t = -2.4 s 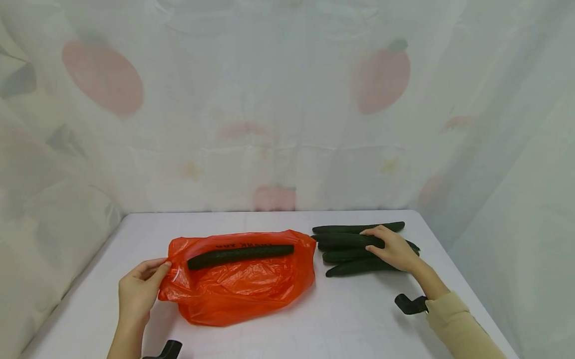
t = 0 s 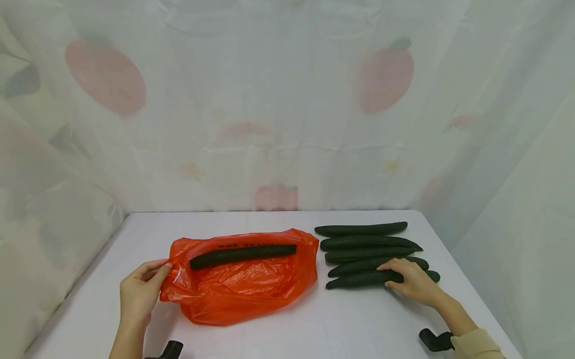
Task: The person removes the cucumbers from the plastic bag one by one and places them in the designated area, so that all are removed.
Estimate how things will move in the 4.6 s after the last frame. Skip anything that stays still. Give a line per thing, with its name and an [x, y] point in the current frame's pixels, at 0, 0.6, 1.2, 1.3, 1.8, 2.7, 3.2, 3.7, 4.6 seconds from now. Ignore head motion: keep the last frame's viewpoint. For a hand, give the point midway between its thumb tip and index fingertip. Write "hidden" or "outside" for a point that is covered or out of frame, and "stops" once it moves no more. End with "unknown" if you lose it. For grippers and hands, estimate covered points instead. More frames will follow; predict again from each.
right hand: [377, 279] [377, 280] [380, 280] [380, 280] [376, 272] [343, 261] [313, 261] [274, 254] unknown

